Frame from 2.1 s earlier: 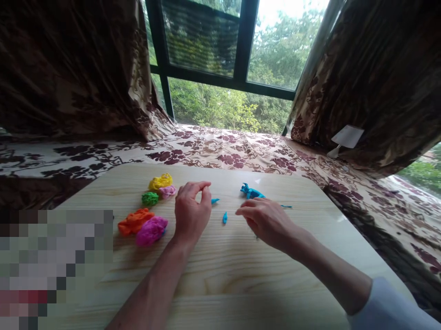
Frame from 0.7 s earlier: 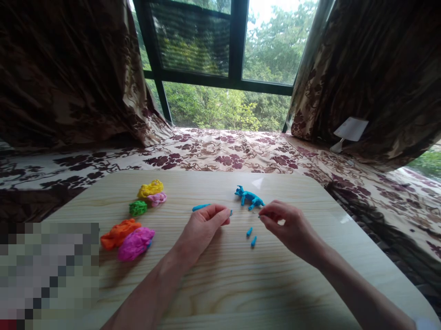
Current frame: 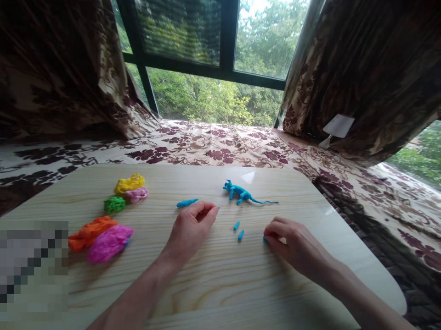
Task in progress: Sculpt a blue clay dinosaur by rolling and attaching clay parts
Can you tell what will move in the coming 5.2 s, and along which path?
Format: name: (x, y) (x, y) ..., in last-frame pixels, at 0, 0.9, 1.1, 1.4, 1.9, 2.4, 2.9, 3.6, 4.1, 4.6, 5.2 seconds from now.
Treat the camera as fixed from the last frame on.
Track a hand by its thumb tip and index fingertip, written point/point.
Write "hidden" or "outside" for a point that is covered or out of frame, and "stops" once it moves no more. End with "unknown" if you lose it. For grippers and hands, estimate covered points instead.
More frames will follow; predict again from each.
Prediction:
small blue clay piece: (265, 240) (271, 241) (272, 239) (273, 237) (275, 239) (277, 242) (270, 244) hidden hidden (275, 260) hidden
right hand: (274, 239)/(269, 245) (274, 242)/(268, 241) (274, 243)/(272, 248) (282, 243)/(272, 242) (303, 267)/(276, 243) (301, 254)/(282, 236) (297, 265)/(272, 243) (288, 286)/(267, 259) (293, 289)/(270, 262) (297, 290)/(275, 262) (295, 278)/(273, 256)

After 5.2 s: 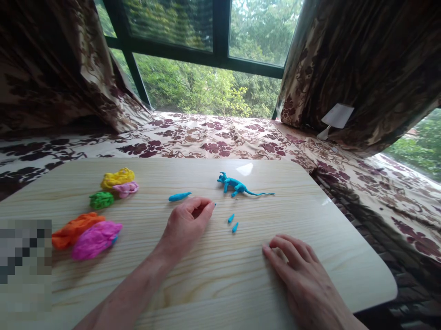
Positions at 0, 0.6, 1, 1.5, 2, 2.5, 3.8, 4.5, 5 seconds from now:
small blue clay piece: hidden hidden hidden (266, 237) hidden hidden hidden (270, 238) (272, 248)
right hand: (289, 268)/(267, 248) (280, 251)/(271, 249) (274, 244)/(267, 246) (274, 239)/(266, 240) (279, 244)/(263, 231) (272, 257)/(252, 241) (277, 244)/(266, 239) (294, 258)/(271, 235) (298, 274)/(273, 246)

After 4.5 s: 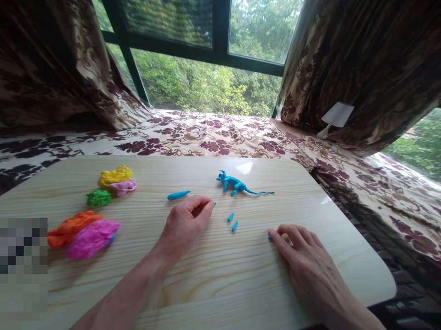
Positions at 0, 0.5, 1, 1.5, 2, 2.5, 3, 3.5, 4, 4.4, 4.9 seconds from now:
small blue clay piece: (270, 237) (272, 247) (273, 252) (273, 252) (273, 241) (269, 239) (238, 212) (236, 209) (234, 205) stops
small blue clay piece: (214, 204) (216, 203) (216, 203) (216, 203) (215, 204) (214, 202) (211, 202) (225, 212) (256, 221) (224, 172) hidden
left hand: (215, 205)/(215, 207) (214, 205)/(215, 207) (214, 206)/(215, 207) (215, 206)/(215, 207) (216, 205)/(215, 207) (213, 204)/(214, 206) (211, 202)/(212, 203) (222, 211)/(225, 211) (219, 201)/(225, 200) (221, 172)/(225, 175) (208, 170)/(220, 168)
right hand: (294, 257)/(271, 234) (298, 273)/(273, 245) (297, 274)/(275, 248) (301, 276)/(277, 249) (299, 259)/(276, 238) (278, 236)/(273, 237) (250, 211)/(240, 207) (230, 217)/(223, 212) (267, 223)/(256, 223) (230, 173)/(226, 175) (211, 193)/(199, 179)

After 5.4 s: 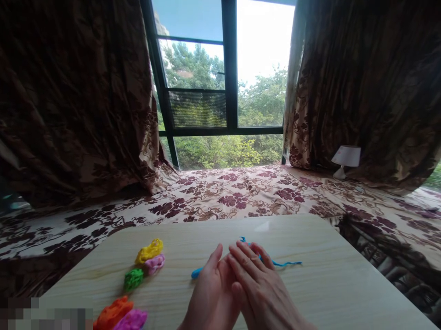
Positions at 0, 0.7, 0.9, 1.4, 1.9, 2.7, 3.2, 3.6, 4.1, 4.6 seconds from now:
small blue clay piece: hidden hidden hidden hidden hidden outside outside outside outside (268, 301)
left hand: (229, 246)/(244, 241) (222, 244)/(241, 237) (229, 247)/(247, 239) (228, 246)/(247, 238) (224, 243)/(243, 238) (243, 278)/(246, 265) (242, 276)/(246, 268) (243, 275)/(247, 270) stops
right hand: (238, 281)/(229, 257) (235, 292)/(224, 262) (241, 280)/(232, 253) (246, 273)/(237, 248) (259, 269)/(243, 255) outside/(300, 325) outside outside outside outside

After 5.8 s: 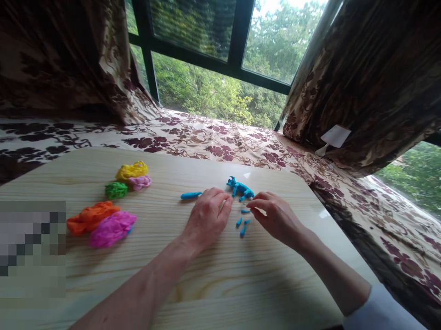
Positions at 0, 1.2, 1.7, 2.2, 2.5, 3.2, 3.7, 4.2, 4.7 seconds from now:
small blue clay piece: (245, 212) (256, 219) (270, 228) (281, 235) hidden hidden hidden (281, 244) (285, 253)
tiny blue clay bit: hidden hidden (257, 219) (248, 210) (248, 208) (245, 206) (240, 202) (235, 199) (235, 200)
left hand: (232, 201)/(235, 202) (255, 221)/(257, 223) (253, 219)/(254, 224) (246, 212)/(247, 216) (245, 211)/(245, 214) (242, 208)/(242, 210) (234, 201)/(235, 203) stops
right hand: (252, 211)/(246, 210) (264, 223)/(258, 222) (268, 217)/(266, 218) (288, 236)/(281, 235) (298, 250)/(280, 235) (305, 262)/(283, 239) (303, 262)/(280, 240) (303, 264)/(282, 242) (304, 275)/(287, 251)

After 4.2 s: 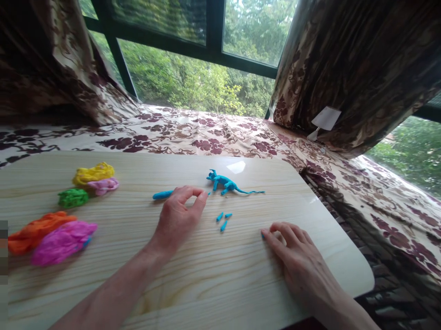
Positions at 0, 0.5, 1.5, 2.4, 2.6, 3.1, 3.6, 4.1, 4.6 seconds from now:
small blue clay piece: (263, 236) (267, 245) (257, 229) (222, 198) (225, 202) (233, 210) stops
tiny blue clay bit: (208, 194) (209, 195) hidden hidden (218, 207) (261, 243) hidden hidden hidden
left hand: (207, 195)/(206, 197) (207, 196)/(207, 198) (205, 194)/(206, 198) (212, 201)/(219, 205) (213, 203)/(221, 207) (206, 199)/(211, 204) stops
right hand: (285, 254)/(263, 234) (285, 266)/(268, 243) (266, 231)/(256, 231) (230, 210)/(219, 201) (226, 210)/(222, 209) (271, 246)/(263, 250) (280, 259)/(259, 244) (278, 263)/(255, 244) (282, 263)/(260, 244)

